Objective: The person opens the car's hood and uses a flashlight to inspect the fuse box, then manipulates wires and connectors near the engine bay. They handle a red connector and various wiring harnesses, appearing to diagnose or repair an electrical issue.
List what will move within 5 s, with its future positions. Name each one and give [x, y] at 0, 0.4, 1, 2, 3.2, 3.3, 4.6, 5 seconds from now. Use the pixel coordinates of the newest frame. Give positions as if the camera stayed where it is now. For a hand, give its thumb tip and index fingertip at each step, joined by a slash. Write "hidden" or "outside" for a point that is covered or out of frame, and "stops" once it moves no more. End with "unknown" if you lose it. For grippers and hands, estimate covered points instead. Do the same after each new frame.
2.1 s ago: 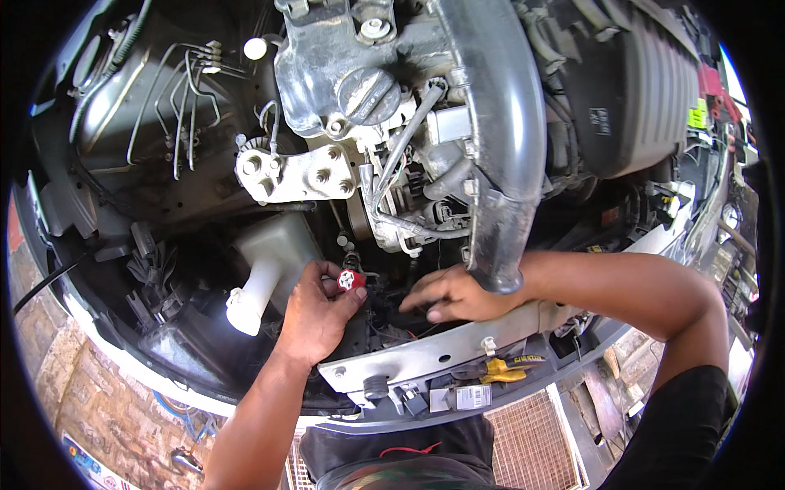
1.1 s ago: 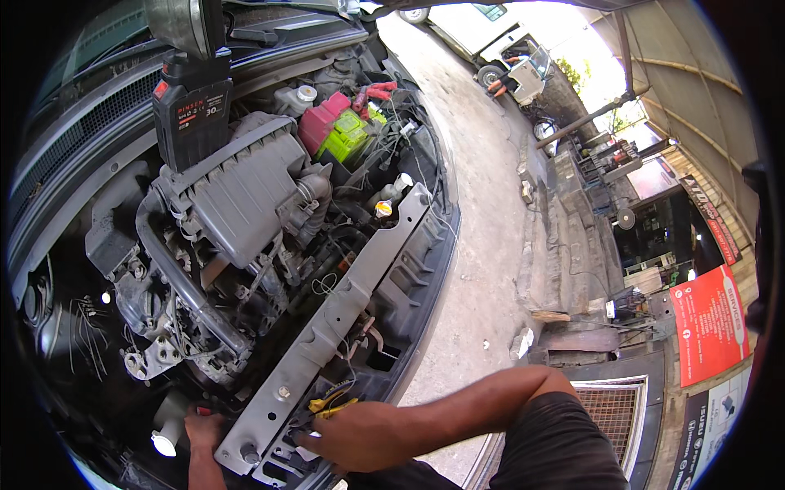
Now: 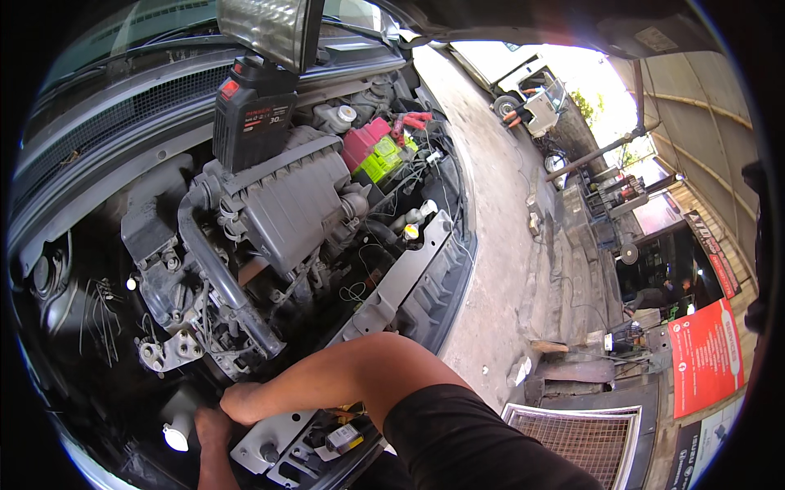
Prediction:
left hand: [221, 405]/[218, 414] [229, 404]/[221, 409] [240, 414]/[234, 414] [234, 429]/[232, 428] [245, 434]/[248, 424] stops
right hand: [248, 420]/[241, 411] [254, 418]/[253, 412] [265, 410]/[266, 405] [312, 402]/[313, 399] [272, 427]/[269, 428] stops

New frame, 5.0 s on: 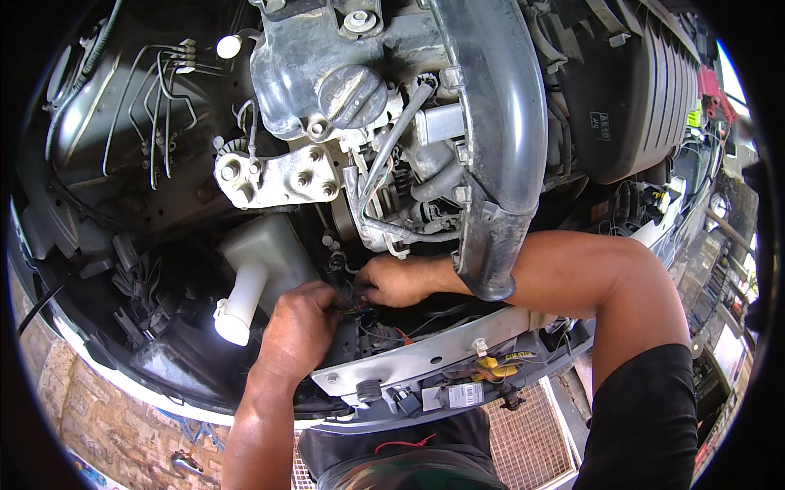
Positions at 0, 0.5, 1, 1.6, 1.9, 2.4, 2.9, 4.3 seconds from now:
red connector with wires: [345, 303] [347, 299] [345, 290] [343, 280] [352, 280] [348, 289] [344, 303] hidden
left hand: [337, 316]/[340, 305] [339, 315]/[341, 304] [353, 316]/[357, 303] [341, 288]/[335, 269] [336, 301]/[345, 291] [349, 283]/[342, 300] [356, 275]/[361, 286] [350, 303]/[341, 289]
right hand: [369, 298]/[363, 293] [369, 306]/[365, 298] [359, 300]/[354, 295] [369, 299]/[358, 288] [370, 292]/[357, 285] [373, 293]/[368, 275] [373, 290]/[382, 283] [376, 290]/[378, 282]

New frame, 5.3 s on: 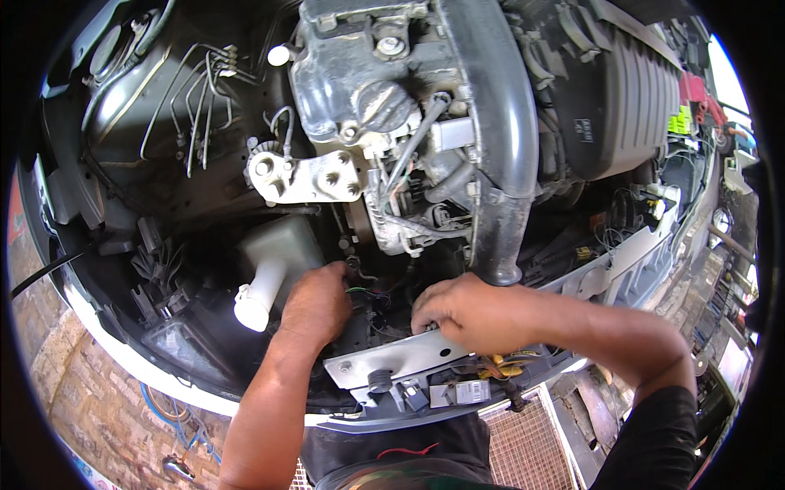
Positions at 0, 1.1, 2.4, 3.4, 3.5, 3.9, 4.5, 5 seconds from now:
red connector with wires: [357, 289] [339, 260] [337, 268] [367, 265] [368, 266] [374, 270] [366, 269] [364, 266]
left hand: [346, 299]/[343, 280] [354, 272]/[348, 243] [360, 294]/[339, 249] [367, 287]/[347, 239] [363, 287]/[347, 242] [359, 285]/[349, 245] [364, 294]/[352, 251] [355, 289]/[346, 249]
right hand: [441, 330]/[415, 325] [490, 428]/[490, 418] [468, 311]/[467, 306] [396, 300]/[390, 284] [397, 305]/[393, 290] [399, 314]/[397, 300] [394, 322]/[400, 315] [411, 316]/[411, 309]

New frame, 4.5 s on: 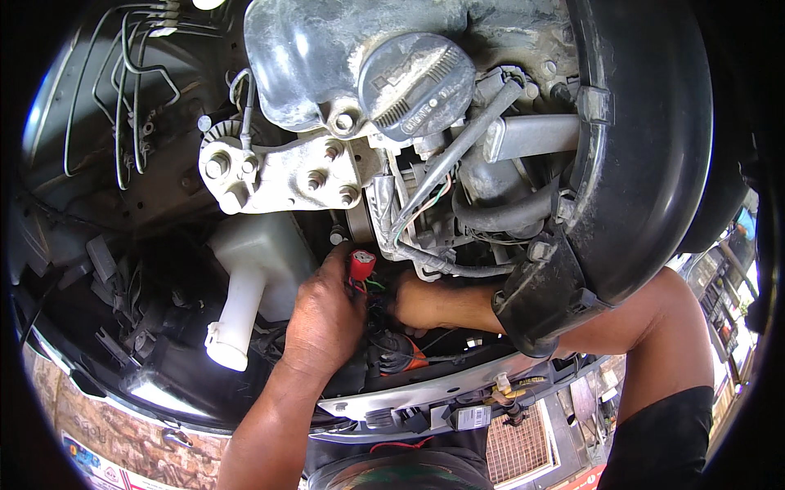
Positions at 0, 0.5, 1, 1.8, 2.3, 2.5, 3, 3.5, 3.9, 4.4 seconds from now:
red connector with wires: [361, 266] [358, 262] [351, 263] [342, 260] [344, 267] [350, 277] [365, 260] [373, 276] [366, 272] [366, 273]
left hand: [358, 297]/[345, 243] [348, 289]/[337, 241] [346, 291]/[336, 245] [344, 289]/[331, 246] [346, 287]/[343, 263] [349, 292]/[349, 271] [354, 283]/[353, 256] [357, 287]/[367, 260] [354, 286]/[359, 261] [353, 287]/[358, 262]
right hand: [391, 316]/[397, 305] [409, 305]/[409, 295] [399, 313]/[399, 303] [392, 315]/[393, 302] [375, 315]/[373, 299] [384, 321]/[382, 303] [399, 297]/[393, 278] [404, 312]/[392, 292] [395, 333]/[393, 323] [395, 319]/[398, 311]

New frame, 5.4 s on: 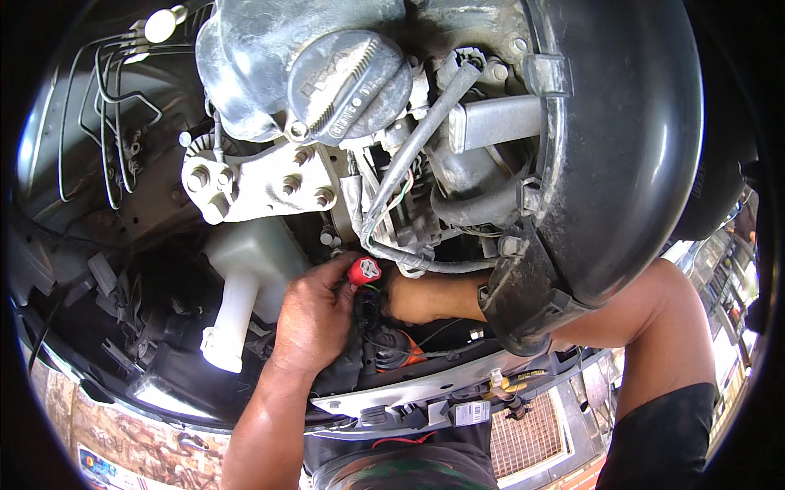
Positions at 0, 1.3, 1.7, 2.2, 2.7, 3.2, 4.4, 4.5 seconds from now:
red connector with wires: [363, 272] [336, 255] [318, 232] [309, 231] [312, 224] [323, 223] [333, 247] [344, 261]
black-handled probe tool with copper-colored tip: [514, 405] [514, 405] [514, 405] [569, 407] [648, 325] [662, 327] [658, 303] [618, 394]
left hand: [353, 285]/[355, 261] [358, 283]/[348, 255] [339, 251]/[328, 231] [327, 254]/[315, 233] [333, 247]/[319, 226] [337, 245]/[328, 220] [346, 271]/[343, 247] [353, 280]/[358, 262]
right hand: [393, 308]/[401, 299] [418, 358]/[433, 309] [537, 427]/[550, 406] [555, 398]/[583, 386] [618, 317]/[649, 300] [504, 378]/[511, 352] [640, 306]/[654, 294] [595, 387]/[617, 365]

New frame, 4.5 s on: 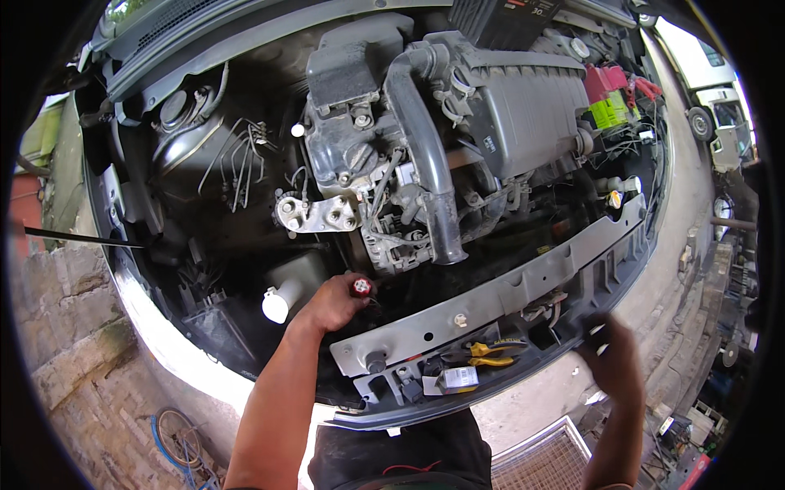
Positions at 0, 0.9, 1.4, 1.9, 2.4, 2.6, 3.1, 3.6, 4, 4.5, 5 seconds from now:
red connector with wires: [361, 288] [384, 297] [388, 290] [385, 290] [380, 292] [380, 290] [368, 274] [359, 274] [352, 272] [352, 285] [370, 292]
black-handled probe tool with copper-colored tip: [594, 333] [432, 322] [430, 312] [421, 309] [427, 310] [429, 316] [465, 353] [613, 297] [595, 301] hidden hidden
left hand: [366, 301]/[370, 291] [371, 307]/[390, 296] [373, 300]/[386, 290] [373, 300]/[383, 286] [375, 299]/[386, 290] [375, 299]/[385, 288] [369, 278]/[369, 272] [358, 270]/[363, 273] [357, 270]/[356, 268] [364, 302]/[352, 281] [368, 308]/[366, 289]
right hand: [578, 348]/[588, 320] [424, 319]/[442, 319] [422, 307]/[436, 309] [403, 305]/[403, 295] [427, 301]/[409, 300] [420, 306]/[406, 300] [491, 365]/[468, 340] [612, 307]/[609, 290] [589, 307]/[591, 284] [423, 308]/[412, 295] [388, 314]/[388, 304]

